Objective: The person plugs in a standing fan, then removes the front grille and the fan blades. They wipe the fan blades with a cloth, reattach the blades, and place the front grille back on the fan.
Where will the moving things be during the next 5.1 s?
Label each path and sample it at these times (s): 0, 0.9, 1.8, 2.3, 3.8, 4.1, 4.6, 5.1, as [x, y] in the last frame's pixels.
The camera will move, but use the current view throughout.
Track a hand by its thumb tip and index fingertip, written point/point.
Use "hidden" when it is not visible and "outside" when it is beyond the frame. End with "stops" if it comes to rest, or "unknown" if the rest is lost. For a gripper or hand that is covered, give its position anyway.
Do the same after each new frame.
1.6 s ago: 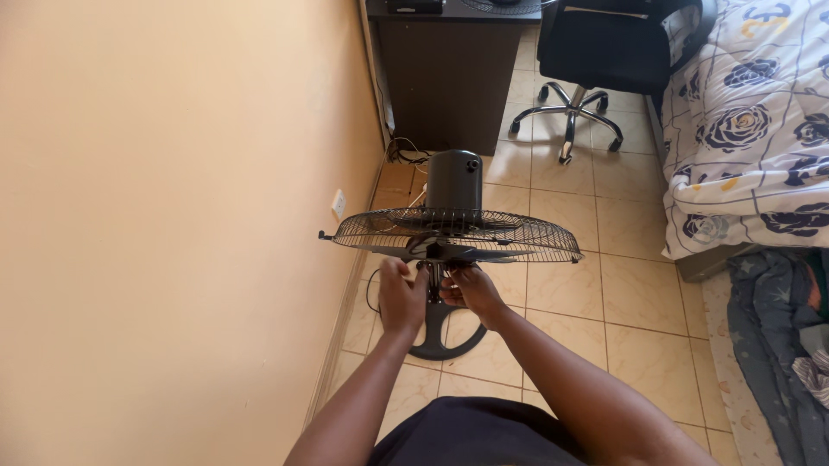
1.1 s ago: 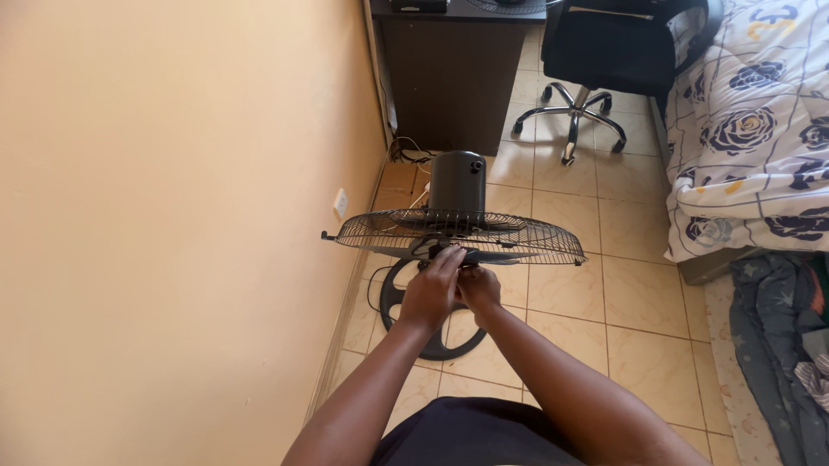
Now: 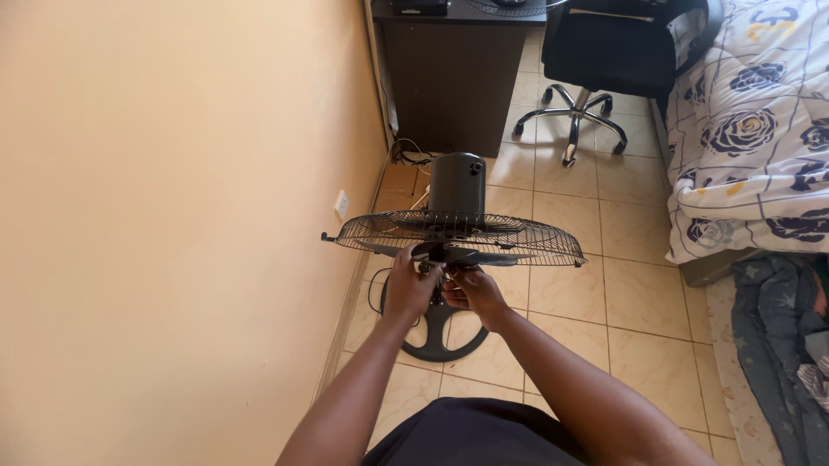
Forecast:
left hand: [438, 267]/[426, 251] [459, 265]/[458, 246] [431, 266]/[421, 263] [456, 275]/[470, 253] [436, 265]/[451, 244] [431, 261]/[449, 244] [435, 265]/[448, 243] [435, 268]/[447, 245]

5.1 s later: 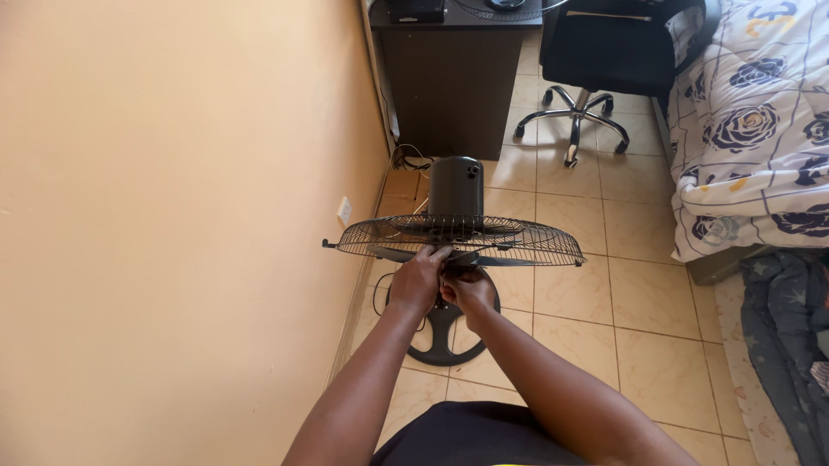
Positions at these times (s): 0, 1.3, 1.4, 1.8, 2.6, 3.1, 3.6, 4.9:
right hand: [444, 275]/[447, 277] [444, 278]/[445, 280] [445, 278]/[446, 280] [458, 278]/[455, 278] [445, 277]/[447, 282] [467, 277]/[462, 282] [438, 277]/[441, 282] [455, 295]/[456, 293]

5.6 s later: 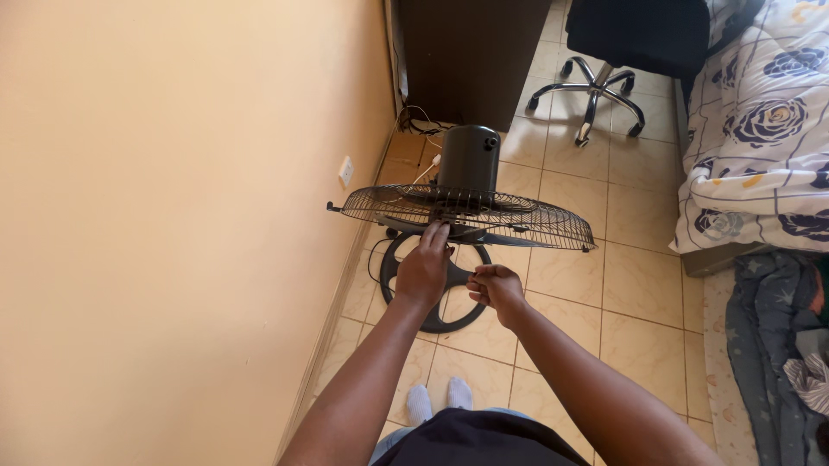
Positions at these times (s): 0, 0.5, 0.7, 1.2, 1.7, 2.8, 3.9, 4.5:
left hand: [448, 248]/[444, 224] [445, 248]/[446, 227] [445, 249]/[445, 228] [448, 255]/[447, 225] [450, 255]/[450, 230] [455, 247]/[459, 235] [415, 259]/[402, 249] [426, 232]/[425, 233]
right hand: [478, 275]/[477, 272] [475, 260]/[474, 256] [478, 259]/[476, 254] [487, 261]/[504, 251] [478, 263]/[492, 245] [478, 262]/[489, 241] [498, 261]/[519, 253] [498, 262]/[501, 261]

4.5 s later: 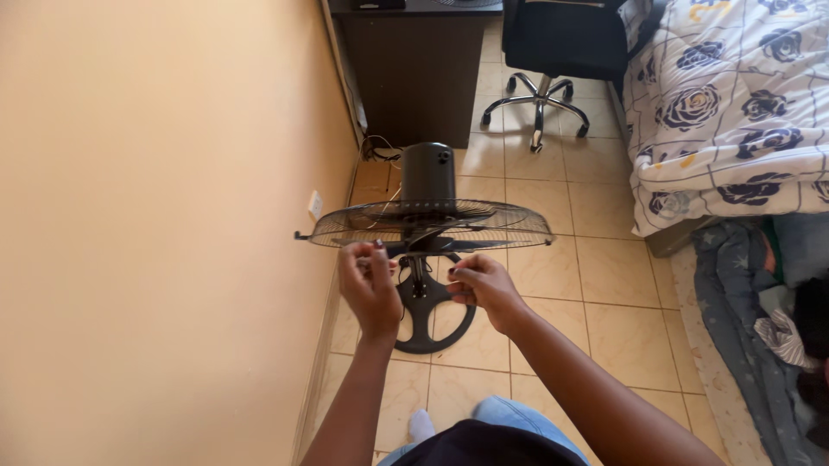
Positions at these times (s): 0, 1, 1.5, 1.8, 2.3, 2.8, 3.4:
left hand: [376, 246]/[376, 248] [600, 122]/[590, 127] [544, 59]/[536, 66] [497, 54]/[489, 63] [448, 54]/[440, 61] [387, 98]/[386, 104] [326, 209]/[326, 211]
right hand: [454, 270]/[457, 269] [640, 144]/[618, 147] [565, 67]/[553, 73] [513, 51]/[506, 57] [450, 12]/[445, 18] [377, 68]/[375, 72] [316, 185]/[314, 185]

